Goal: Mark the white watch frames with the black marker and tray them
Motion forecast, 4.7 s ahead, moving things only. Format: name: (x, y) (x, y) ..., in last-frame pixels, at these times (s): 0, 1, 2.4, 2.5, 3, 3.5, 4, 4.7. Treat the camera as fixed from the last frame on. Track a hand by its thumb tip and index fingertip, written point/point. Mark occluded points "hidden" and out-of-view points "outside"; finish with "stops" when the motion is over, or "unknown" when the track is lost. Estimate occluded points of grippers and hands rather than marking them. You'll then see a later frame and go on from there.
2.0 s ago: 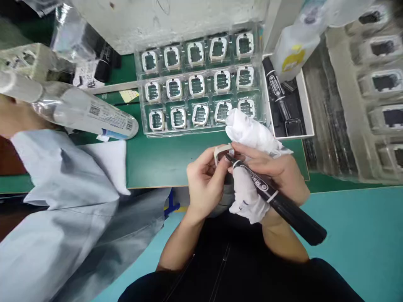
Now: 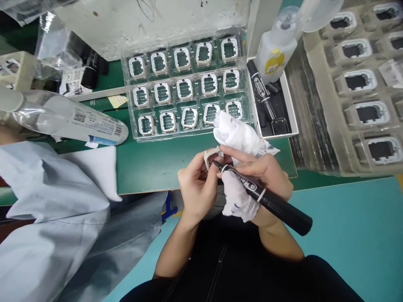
black marker: (264, 197) (268, 194) (266, 197) (265, 196) (264, 188) (258, 200) (256, 206) (258, 200)
small white cloth: (238, 196) (239, 190) (238, 195) (237, 195) (242, 187) (237, 201) (235, 205) (236, 197)
right hand: (221, 174)/(228, 175) (224, 168)/(234, 170) (217, 187)/(220, 184) (223, 179)/(226, 176) (244, 165)/(249, 169) (231, 185)/(222, 177) (239, 182)/(227, 176) (233, 181)/(236, 180)

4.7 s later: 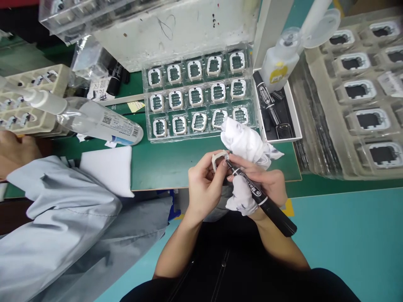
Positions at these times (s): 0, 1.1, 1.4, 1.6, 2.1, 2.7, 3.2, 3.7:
left hand: (230, 158)/(229, 156) (230, 158)/(228, 162) (233, 157)/(229, 163) (234, 158)/(230, 164) (236, 159)/(228, 161) (238, 158)/(230, 159) (237, 158)/(233, 156) (235, 157)/(231, 159)

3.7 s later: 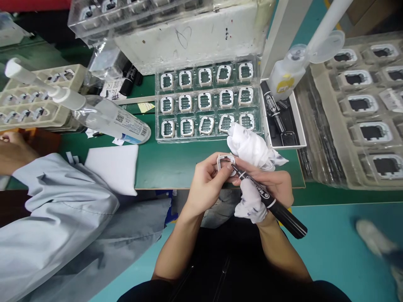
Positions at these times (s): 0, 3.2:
black marker: (269, 200) (289, 185)
small white cloth: (251, 202) (271, 186)
left hand: (242, 161)/(236, 163) (213, 137)/(219, 136)
right hand: (243, 180)/(248, 179) (276, 171)/(272, 162)

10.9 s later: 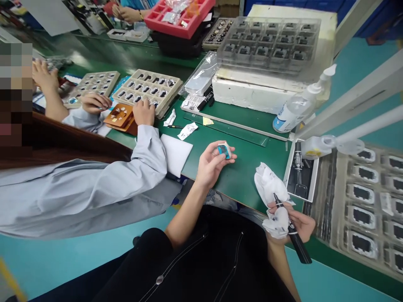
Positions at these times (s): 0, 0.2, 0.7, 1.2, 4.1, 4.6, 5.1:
black marker: (292, 229) (291, 228) (290, 227) (289, 226) (265, 218) (280, 225) (275, 216)
small white cloth: (276, 223) (276, 223) (275, 222) (274, 221) (259, 213) (268, 218) (263, 210)
watch frame with blue film: (225, 151) (228, 153) (225, 155) (221, 157) hidden (251, 171) (247, 172)
right hand: (279, 210)/(281, 203) (278, 211)/(279, 209) (277, 209)/(277, 209) (278, 210)/(281, 206) (257, 200)/(263, 206) (268, 205)/(278, 203) (264, 199)/(271, 192)

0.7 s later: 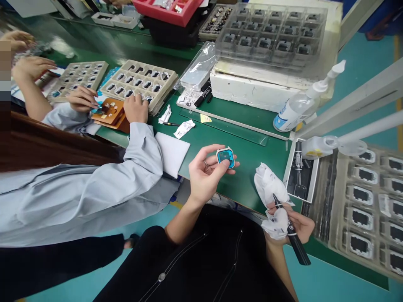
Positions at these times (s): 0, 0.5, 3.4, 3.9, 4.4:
black marker: (291, 230) (290, 229) (265, 219) (280, 227) (276, 219)
small white cloth: (276, 225) (275, 223) (259, 214) (268, 220) (263, 212)
watch frame with blue film: (225, 158) (221, 161) hidden (252, 173) (248, 174)
right hand: (278, 211)/(277, 211) (279, 213)/(282, 209) (257, 201)/(263, 207) (268, 207)/(279, 205) (264, 201)/(272, 194)

